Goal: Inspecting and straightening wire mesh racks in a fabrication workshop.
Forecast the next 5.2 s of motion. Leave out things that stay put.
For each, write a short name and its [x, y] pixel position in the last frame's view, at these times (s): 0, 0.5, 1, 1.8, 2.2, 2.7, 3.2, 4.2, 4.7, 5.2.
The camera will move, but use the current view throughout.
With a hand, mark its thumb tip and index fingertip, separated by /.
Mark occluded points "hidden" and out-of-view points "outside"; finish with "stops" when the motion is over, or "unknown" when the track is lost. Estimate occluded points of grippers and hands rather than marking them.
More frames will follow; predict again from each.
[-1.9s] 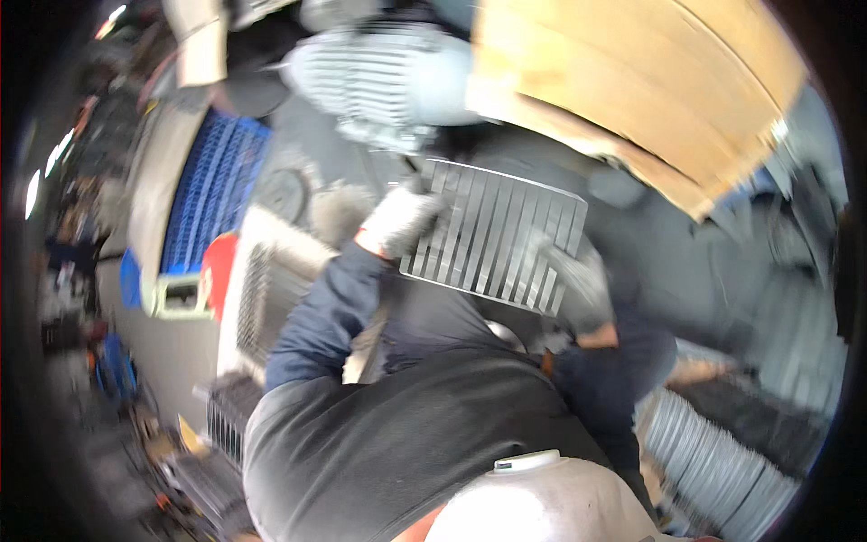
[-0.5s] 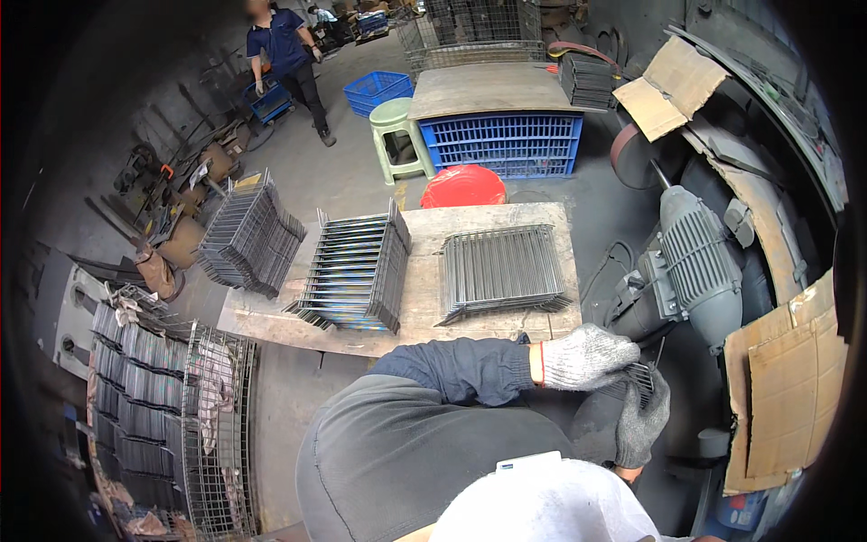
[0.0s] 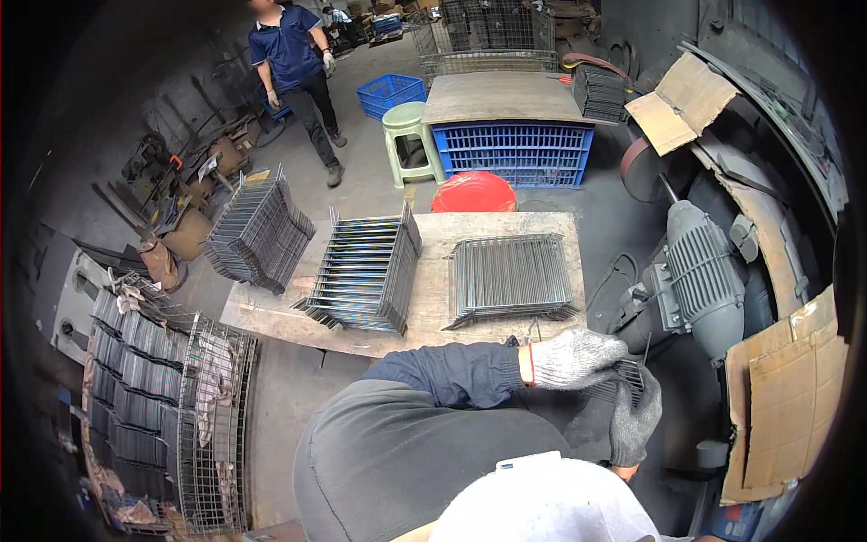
metal wire rack: [620, 382] [621, 381] [616, 375] [621, 378] [622, 381] [626, 390] [630, 397] [625, 389] [637, 394] [624, 387]
left hand: [612, 377]/[617, 361] [610, 374]/[613, 360] [598, 369]/[604, 354] [606, 377]/[610, 364] [605, 380]/[610, 365] [607, 377]/[608, 364] [598, 368]/[599, 357] [539, 335]/[529, 275] [508, 364]/[510, 334] [434, 316]/[540, 357]
right hand: [622, 385]/[639, 370] [619, 384]/[638, 368] [613, 378]/[630, 363] [616, 383]/[637, 369] [617, 388]/[639, 373] [651, 391]/[687, 384] [692, 411]/[706, 394] [684, 398]/[683, 389] [689, 406]/[688, 394] [681, 394]/[682, 381]

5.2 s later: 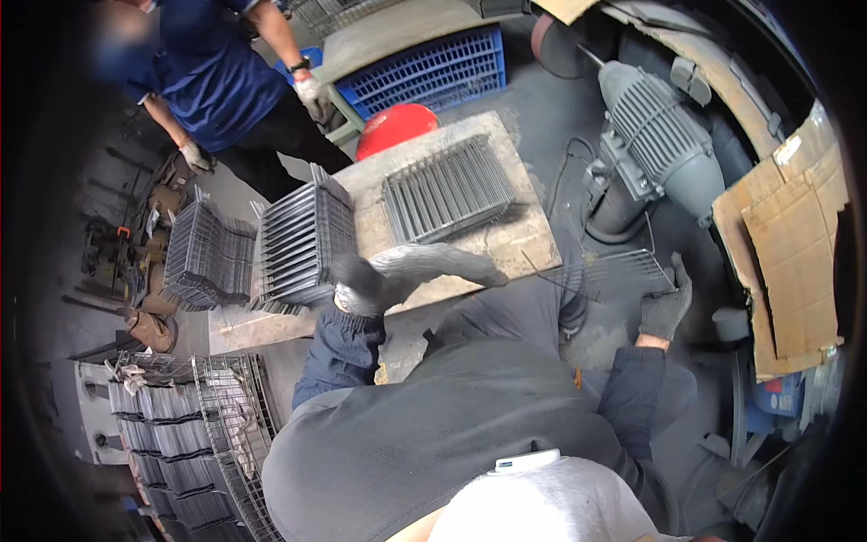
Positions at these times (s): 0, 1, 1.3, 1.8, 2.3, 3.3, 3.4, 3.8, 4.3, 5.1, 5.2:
metal wire rack: [612, 275] [604, 274] [603, 275] [601, 276] [598, 279] [599, 272] [599, 273] [611, 270] [616, 272] [636, 284] [640, 284]
right hand: [677, 268]/[675, 253] [670, 266]/[664, 260] [671, 265]/[666, 252] [666, 257]/[662, 255] [663, 251]/[663, 269] [653, 249]/[645, 245] [650, 255]/[642, 251] [653, 259]/[641, 251] [650, 258]/[638, 246] [658, 265]/[643, 249] [660, 265]/[646, 249]

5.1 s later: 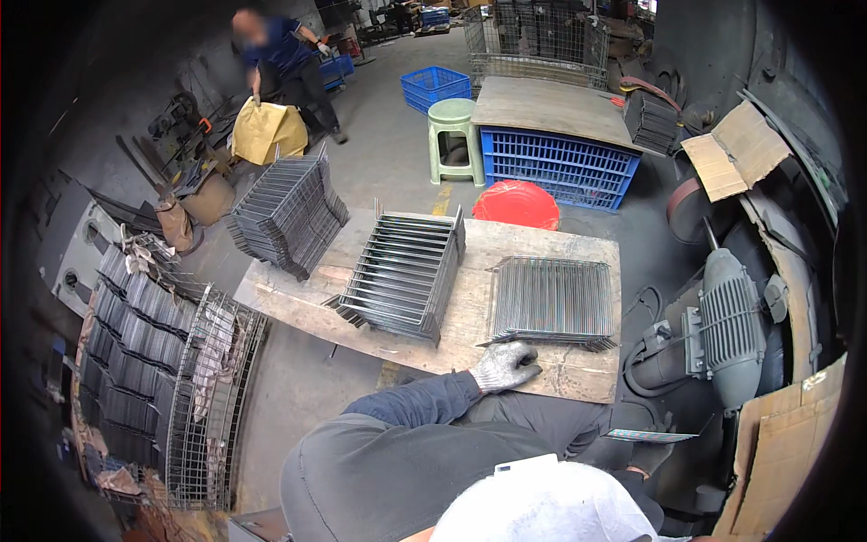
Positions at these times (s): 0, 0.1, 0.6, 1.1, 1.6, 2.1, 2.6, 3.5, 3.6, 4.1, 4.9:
metal wire rack: [648, 436] [650, 437] [659, 435] [661, 431] [659, 463] [661, 510] [663, 511] [657, 493] [657, 490] [656, 520] [659, 478]
left hand: [536, 370]/[533, 354] [537, 369]/[533, 354] [534, 366]/[530, 352] [551, 365]/[542, 350] [632, 450]/[659, 409] [654, 484]/[676, 461] [665, 476]/[682, 462] [653, 475]/[653, 469] [654, 478]/[650, 467] [668, 504]/[665, 491] [670, 458]/[664, 450]
right hand: [672, 428]/[668, 411] [674, 429]/[669, 411] [675, 436]/[673, 417] [685, 444]/[685, 429] [678, 512]/[680, 504] outside outside [664, 520]/[680, 540] [668, 527]/[676, 539] outside [665, 502]/[667, 501]

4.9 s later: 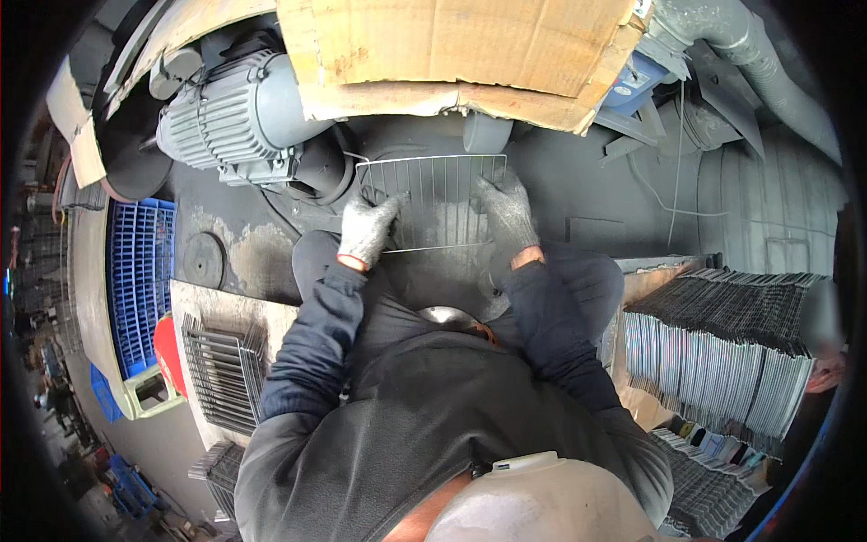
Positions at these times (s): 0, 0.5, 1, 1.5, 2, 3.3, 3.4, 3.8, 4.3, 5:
metal wire rack: [433, 203] [495, 198] [482, 216] [451, 194] [435, 196] [487, 213] [517, 219] [353, 231] hidden [820, 341]
metal wire rack: [219, 375] [219, 375] [219, 375] [219, 375] [219, 375] [219, 375] [219, 375] [219, 375] [218, 363] [217, 345]
left hand: [403, 196]/[391, 204] [426, 207]/[362, 176] [453, 204]/[437, 202] [421, 182]/[404, 185] [409, 183]/[394, 182] [443, 187]/[443, 196] [470, 187]/[469, 194] [292, 225]/[292, 224] [173, 325]/[157, 314] [174, 378]/[168, 373]
right hand: [476, 183]/[477, 174] [517, 215]/[522, 202] [556, 200]/[563, 189] [492, 177]/[495, 175] [483, 183]/[484, 178] [543, 218]/[541, 207] [566, 219]/[563, 206] [410, 227]/[406, 213] [803, 407]/[810, 395] [811, 384]/[822, 368]

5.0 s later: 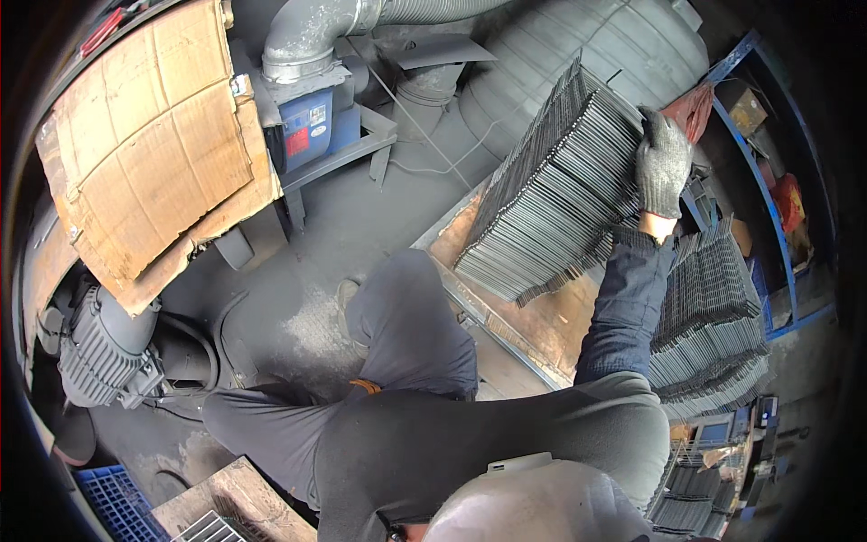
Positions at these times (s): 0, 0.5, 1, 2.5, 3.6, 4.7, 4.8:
metal wire rack: [616, 102] [592, 105] hidden hidden hidden hidden hidden
metal wire rack: [210, 530] outside [252, 363] [248, 347] [256, 310] [283, 296] [290, 291]
left hand: outside outside [197, 375]/[181, 357] [198, 362]/[172, 359] [233, 318]/[232, 322] [250, 301]/[252, 312] [258, 293]/[261, 305]
right hand: [648, 132]/[643, 110] [615, 139]/[628, 129] [322, 301]/[319, 261] [272, 307]/[273, 303] [287, 272]/[283, 268] [305, 254]/[302, 250] [313, 246]/[308, 241]

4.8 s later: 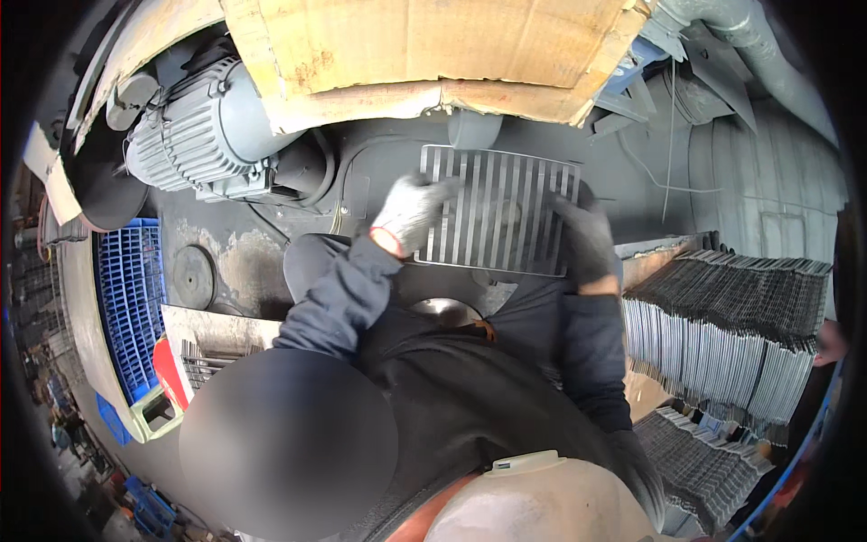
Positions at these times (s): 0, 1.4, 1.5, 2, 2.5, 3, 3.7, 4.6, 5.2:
metal wire rack: [497, 211] [440, 268] [472, 229] [489, 236] [509, 201] [499, 195] [458, 196] [505, 213] [390, 239]
left hand: [459, 184]/[448, 193] [405, 280]/[381, 240] [397, 267]/[317, 245] [441, 230]/[420, 227] [480, 186]/[461, 172] [465, 180]/[447, 174] [427, 183]/[411, 186] [474, 191]/[471, 193] [336, 241]/[330, 230]
right hand: [556, 190]/[548, 176] [451, 275]/[457, 236] [503, 244]/[508, 221] [562, 252]/[583, 252] [555, 195]/[557, 194] [542, 180]/[540, 178] [506, 169]/[504, 163] [571, 216]/[563, 203] [459, 245]/[448, 216]

